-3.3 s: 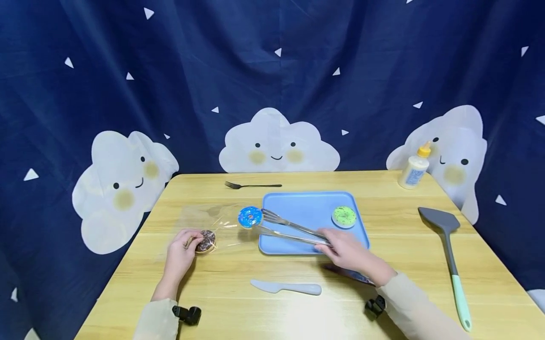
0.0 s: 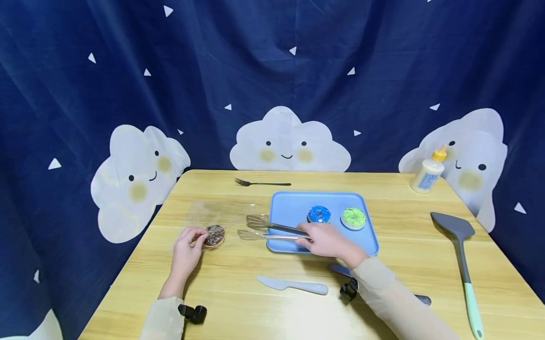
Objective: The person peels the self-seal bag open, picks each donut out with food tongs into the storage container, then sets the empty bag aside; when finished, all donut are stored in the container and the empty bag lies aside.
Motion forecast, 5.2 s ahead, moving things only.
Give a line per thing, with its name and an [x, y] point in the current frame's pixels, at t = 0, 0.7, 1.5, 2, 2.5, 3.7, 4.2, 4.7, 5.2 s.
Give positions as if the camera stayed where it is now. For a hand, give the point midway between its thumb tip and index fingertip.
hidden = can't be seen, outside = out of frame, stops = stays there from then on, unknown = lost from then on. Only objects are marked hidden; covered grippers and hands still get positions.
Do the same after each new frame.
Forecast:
metal food tongs: [282, 232] [254, 235] [252, 236] [262, 235] [285, 235] [333, 235] [344, 238] [383, 230] [406, 221]
chocolate sprinkle donut: [214, 236] [214, 236] [214, 235] [223, 232] [244, 227] [287, 218] stops
right hand: [294, 235] [271, 239] [269, 239] [281, 240] [307, 241] [348, 243] [363, 247] [398, 241] [418, 241]

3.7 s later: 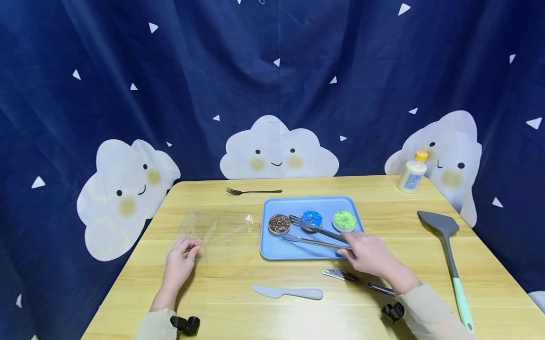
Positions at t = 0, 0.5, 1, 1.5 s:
metal food tongs: [324, 238] [335, 241] [372, 230] [393, 221]
right hand: [339, 245] [354, 249] [386, 240] [406, 239]

